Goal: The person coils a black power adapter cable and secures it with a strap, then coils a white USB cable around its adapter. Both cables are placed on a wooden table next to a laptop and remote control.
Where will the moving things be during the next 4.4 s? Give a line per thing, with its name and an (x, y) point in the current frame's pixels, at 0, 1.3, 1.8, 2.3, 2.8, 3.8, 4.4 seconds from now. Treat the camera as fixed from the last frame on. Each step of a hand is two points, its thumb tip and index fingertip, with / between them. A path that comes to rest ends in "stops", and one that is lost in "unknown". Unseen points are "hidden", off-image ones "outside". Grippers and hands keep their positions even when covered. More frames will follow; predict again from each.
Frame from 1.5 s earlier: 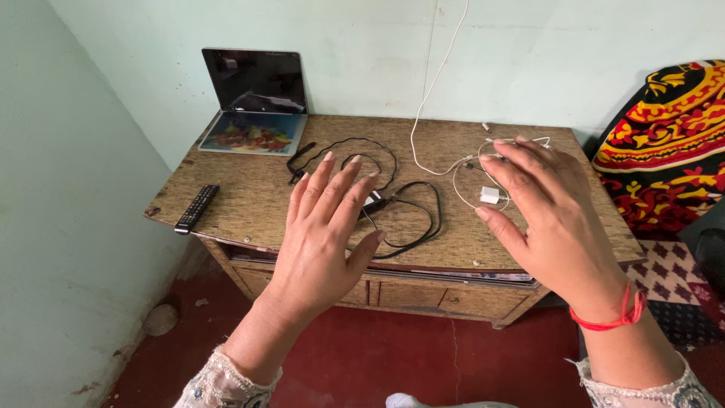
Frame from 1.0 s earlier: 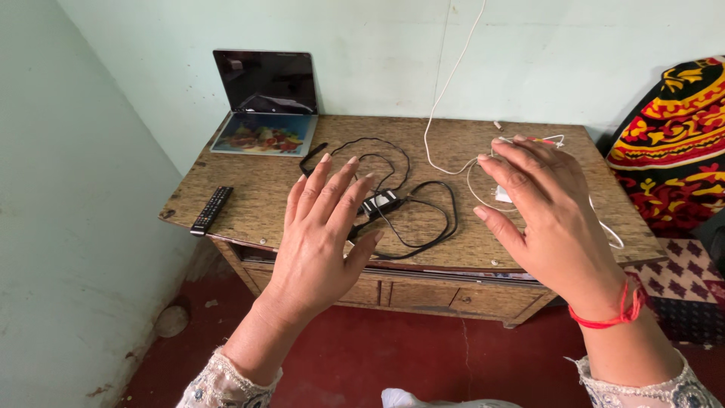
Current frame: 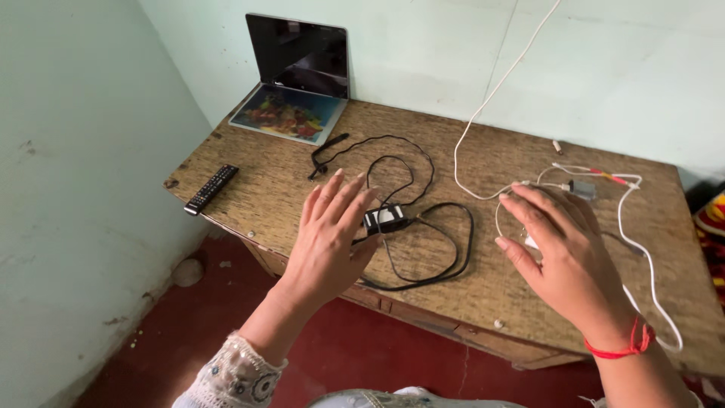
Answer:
black power adapter with cable: (385, 219) (385, 219) (401, 207) (399, 206) (418, 192) (435, 191) (428, 202)
small brown clip: hidden (437, 213) (445, 227) hidden hidden hidden hidden
left hand: (380, 236)/(374, 185) (371, 249)/(364, 224) (378, 243)/(383, 232) (406, 249)/(403, 240) (465, 231)/(457, 226) (470, 233)/(463, 229) (392, 213)/(396, 224)
right hand: (498, 241)/(505, 199) (444, 232)/(446, 224) (447, 235)/(456, 227) (445, 232)/(455, 213) (484, 208)/(471, 186) (481, 241)/(465, 214) (510, 181)/(504, 180)

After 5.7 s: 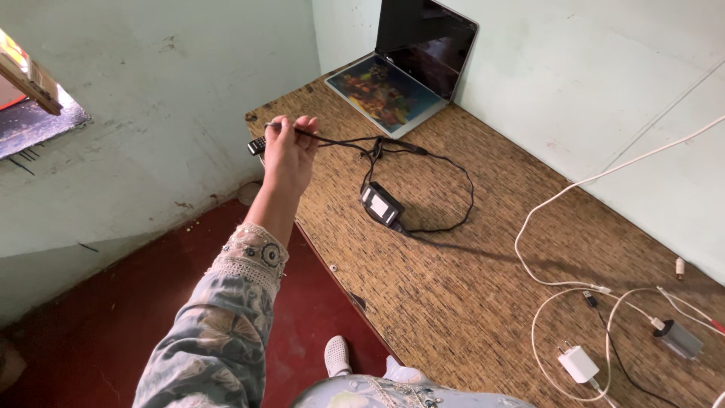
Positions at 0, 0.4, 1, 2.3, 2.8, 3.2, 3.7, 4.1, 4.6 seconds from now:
left hand: (286, 121)/(288, 122) (288, 148)/(290, 146) (361, 162)/(369, 173) (294, 136)/(306, 143) (284, 131)/(295, 139) (318, 155)/(329, 162) (385, 237)/(376, 219) (403, 242)/(425, 246) (428, 273)/(436, 287)

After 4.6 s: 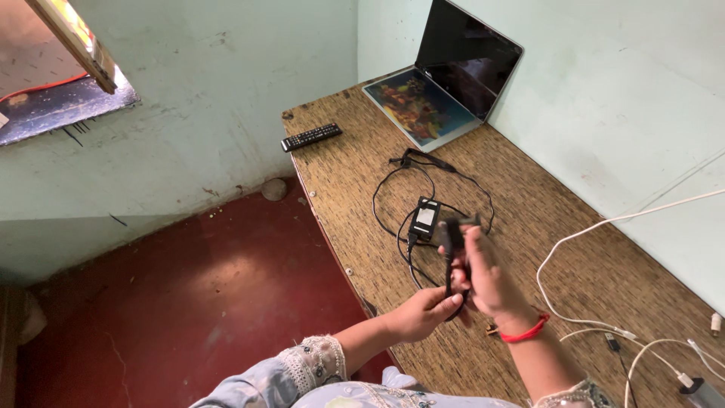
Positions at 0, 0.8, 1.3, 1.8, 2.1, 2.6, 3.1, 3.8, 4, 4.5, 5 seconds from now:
black power adapter with cable: (425, 219) (391, 204) (381, 242) (379, 244) (377, 236) (442, 224) (430, 190) (461, 226) (460, 239) (437, 214) (409, 219)
left hand: (461, 298)/(467, 314) (361, 112)/(375, 129) (341, 78)/(358, 94) (305, 79)/(323, 89) (283, 79)/(304, 86) outside (181, 40)/(200, 43) (361, 164)/(368, 181) (372, 217)/(377, 228) (383, 205)/(391, 205) (424, 206)/(429, 191)
right hand: (477, 232)/(445, 237) (399, 253)/(417, 224) (422, 280)/(424, 264) (407, 199)/(412, 199) (369, 262)/(377, 220) (452, 213)/(416, 208) (485, 193)/(440, 208) (474, 247)/(478, 224) (471, 251)/(473, 229) (452, 218)/(445, 202) (421, 200)/(417, 183)

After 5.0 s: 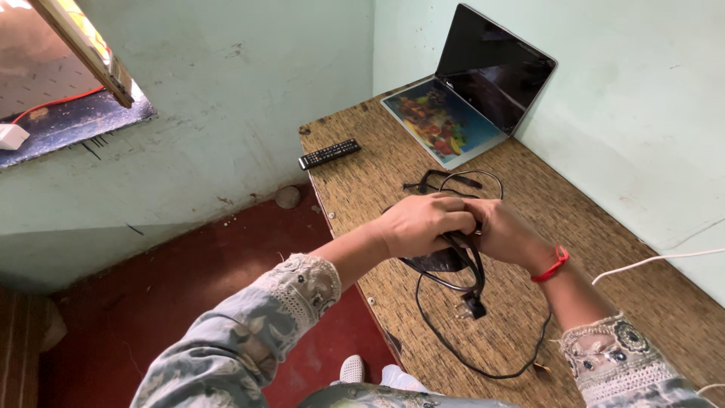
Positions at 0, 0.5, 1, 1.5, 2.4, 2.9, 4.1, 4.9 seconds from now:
black power adapter with cable: (442, 256) (476, 277) (473, 287) (432, 188) (452, 225) (517, 235) (573, 212) (566, 196)
left hand: (459, 243)/(464, 229) (464, 242)/(466, 230) (469, 280)/(474, 240) (406, 171)/(406, 166) (454, 210)/(457, 185) (443, 218)/(440, 173) (411, 219)/(415, 228) (433, 197)/(441, 194)
right hand: (454, 234)/(450, 216) (466, 237)/(477, 225) (464, 242)/(461, 230) (516, 216)/(498, 211) (452, 243)/(452, 214) (523, 251)/(509, 240) (576, 230)/(557, 210) (573, 205)/(543, 193)

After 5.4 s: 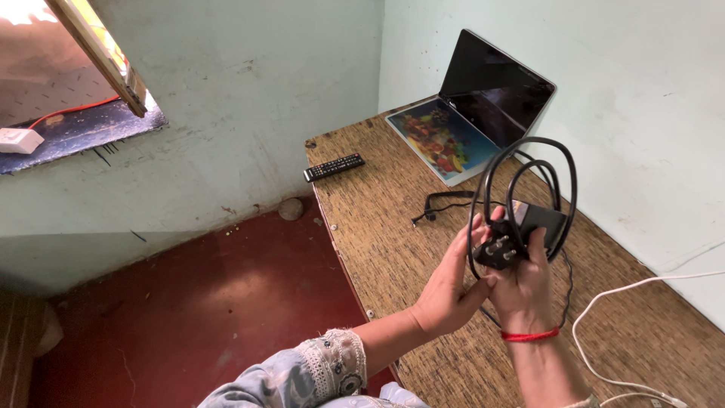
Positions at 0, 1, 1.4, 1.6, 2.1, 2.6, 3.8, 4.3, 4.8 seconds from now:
black power adapter with cable: (532, 227) (506, 232) (500, 245) (477, 248) (446, 223) (462, 232) (459, 250) (441, 290) (444, 274)
left hand: (489, 283)/(483, 233) (489, 276)/(530, 251) (474, 288)/(518, 256) (474, 292)/(502, 250) (456, 218)/(451, 209) (478, 221)/(470, 213) (475, 304)/(504, 220) (448, 315)/(450, 312) (453, 284)/(457, 305)
right hand: (543, 231)/(511, 212) (509, 251)/(487, 239) (467, 271)/(460, 249) (482, 249)/(455, 250) (498, 277)/(466, 278) (436, 267)/(463, 221) (460, 282)/(458, 254) (469, 311)/(450, 280) (462, 279)/(449, 245)

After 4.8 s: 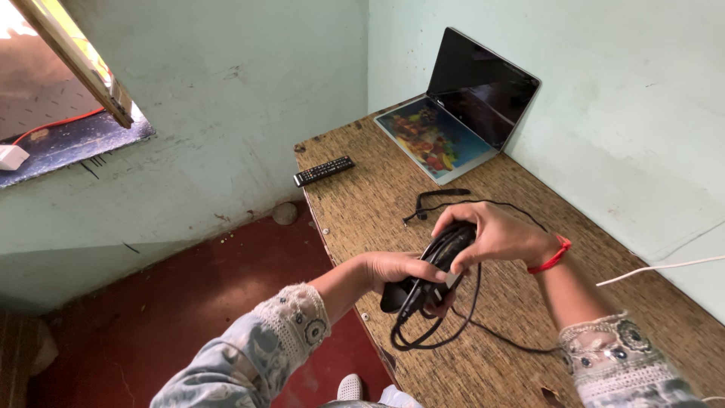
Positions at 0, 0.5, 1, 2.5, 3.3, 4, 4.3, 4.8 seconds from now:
black power adapter with cable: (436, 267) (387, 184) (377, 198) (409, 219) (375, 195) (421, 259) (418, 257) (412, 250)
left hand: (445, 277)/(451, 297) (389, 180)/(412, 188) (397, 220)/(379, 186) (376, 229)/(425, 222) (394, 218)/(376, 174) (411, 262)/(441, 271) (407, 265)/(438, 264) (388, 252)/(436, 247)
right hand: (454, 271)/(440, 238) (447, 282)/(437, 273) (469, 292)/(475, 281) (492, 236)/(492, 242) (449, 293)/(454, 285) (447, 243)/(462, 238) (457, 231)/(468, 231) (472, 226)/(474, 218)

